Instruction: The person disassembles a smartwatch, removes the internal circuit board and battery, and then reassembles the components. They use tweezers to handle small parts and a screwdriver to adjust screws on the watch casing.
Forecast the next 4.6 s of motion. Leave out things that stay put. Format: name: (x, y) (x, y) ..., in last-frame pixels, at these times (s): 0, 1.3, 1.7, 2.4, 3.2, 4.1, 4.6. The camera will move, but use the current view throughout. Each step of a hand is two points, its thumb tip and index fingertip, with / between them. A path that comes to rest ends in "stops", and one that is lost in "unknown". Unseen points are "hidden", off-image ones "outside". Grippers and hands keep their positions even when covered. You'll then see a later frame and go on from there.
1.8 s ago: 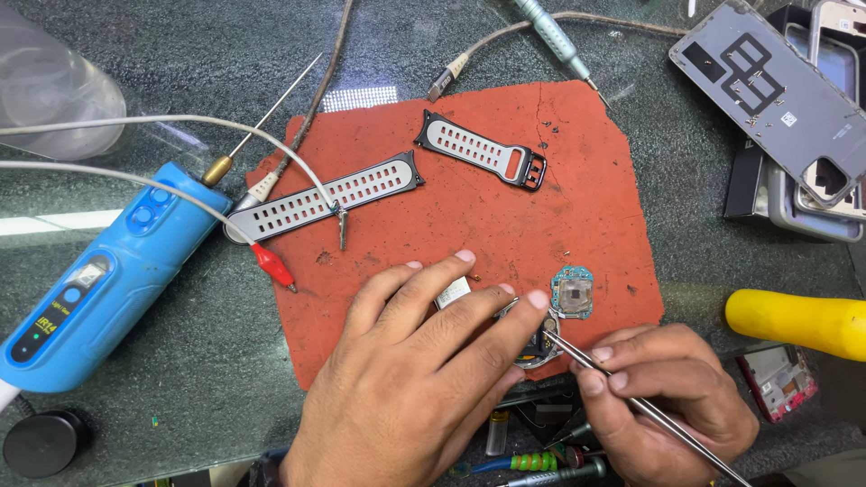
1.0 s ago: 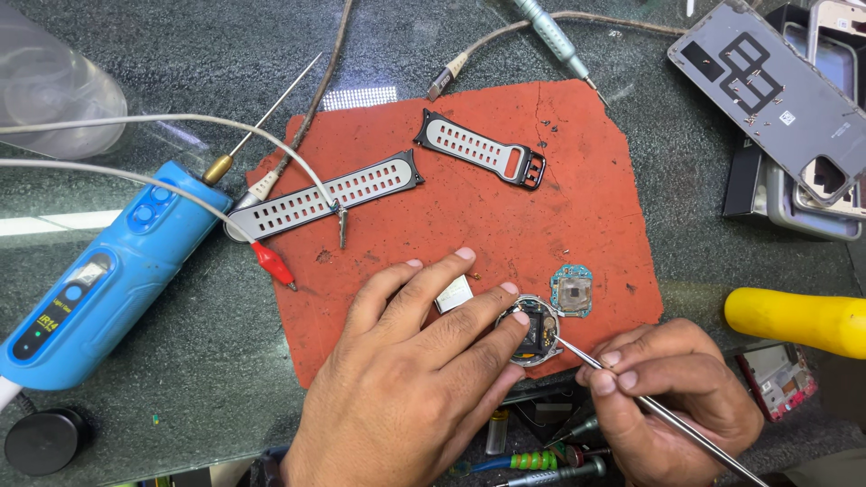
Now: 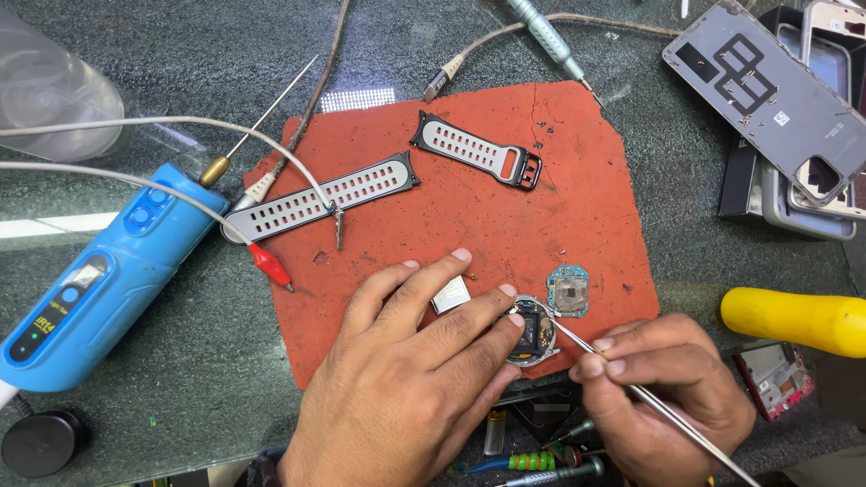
metal tweezers: (652, 400) hidden hidden (520, 444) stops
round smartwatch casing: (524, 330) (527, 344) stops
left hand: (513, 379)/(514, 326) (528, 385)/(531, 290) (526, 385)/(531, 285) (525, 394)/(531, 291) (524, 394)/(530, 290) stops
right hand: (585, 359)/(620, 369) (552, 440)/(557, 409) (576, 460)/(578, 440) (583, 332)/(579, 310) (577, 333)/(571, 312) stops

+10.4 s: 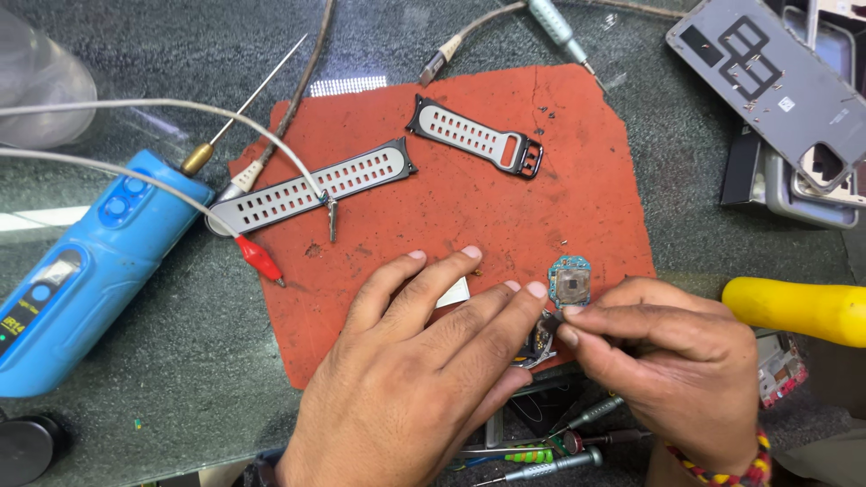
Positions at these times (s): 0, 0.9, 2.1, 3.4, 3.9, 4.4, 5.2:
small teal circuit board: (570, 283) (570, 283) (570, 283) (584, 291) (621, 308) (536, 342) (531, 344)
small gray pry blade: (552, 322) (541, 315) (609, 295) (646, 251) stops
round smartwatch casing: (533, 341) (542, 348) (546, 338) (546, 364) (548, 369) (549, 383) (542, 371)
left hand: (527, 383)/(533, 290) (536, 387)/(552, 299) (540, 388)/(551, 341) (526, 405)/(571, 297) (531, 407)/(568, 299) (536, 413)/(568, 306) (535, 412)/(562, 290)
right hand: (575, 338)/(573, 312) (573, 332)/(568, 310) (647, 301)/(642, 281) (595, 320)/(616, 268) (624, 338)/(655, 286) (566, 363)/(583, 319) (557, 379)/(565, 327)

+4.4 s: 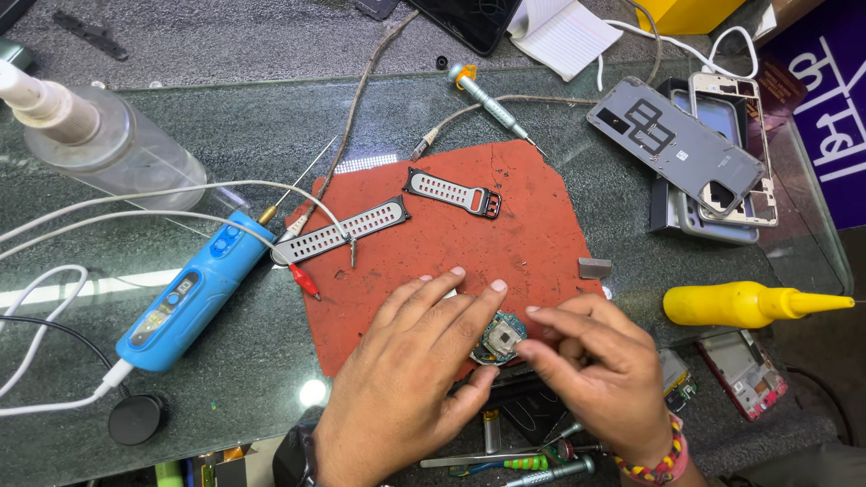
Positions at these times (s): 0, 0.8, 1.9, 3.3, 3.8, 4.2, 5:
small teal circuit board: (503, 338) (500, 341) (488, 347) (533, 323) (506, 334) (494, 340) (488, 340)
round smartwatch casing: (492, 345) (487, 337) (479, 338) (480, 326) (479, 332) (476, 335) (473, 335)
left hand: (490, 374)/(495, 285) (491, 375)/(491, 276) (475, 367)/(486, 276) (480, 362)/(481, 270) stops
right hand: (524, 350)/(532, 313) (520, 365)/(518, 320) (509, 370)/(508, 321) (544, 331)/(544, 292) (513, 358)/(506, 320) (507, 362)/(501, 331) (502, 356)/(500, 336)

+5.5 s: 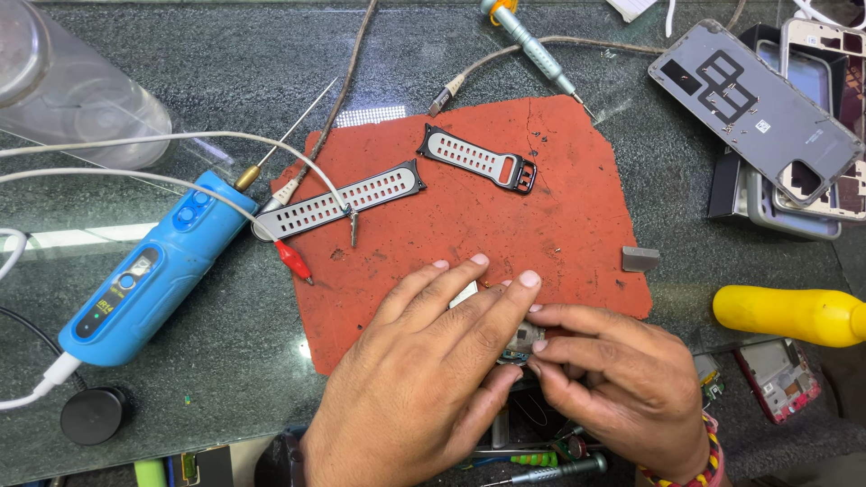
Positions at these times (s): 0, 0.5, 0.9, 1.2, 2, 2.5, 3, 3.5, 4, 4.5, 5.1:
small teal circuit board: (524, 340) (572, 370) (566, 338) (551, 340) (525, 339) (526, 333) (516, 330) stops
round smartwatch casing: (513, 348) (522, 336) (520, 338) (520, 340) (515, 343) (516, 340) (512, 329) stops
left hand: (511, 375)/(528, 272) (515, 374)/(530, 272) (513, 374)/(526, 273) (514, 371)/(528, 272) (510, 368)/(524, 276) (512, 368)/(523, 281) (519, 370)/(513, 322) (514, 367)/(509, 297) (506, 359)/(509, 301) (505, 363)/(513, 323) (502, 353)/(505, 300)
right hand: (539, 365)/(544, 345) (573, 375)/(570, 352) (568, 362)/(573, 310) (558, 375)/(558, 309) (533, 374)/(538, 307) (530, 366)/(530, 327) (533, 365)/(541, 308) (528, 360)/(535, 307) (532, 370)/(536, 309) (534, 368)/(540, 313) (529, 369)/(533, 326)

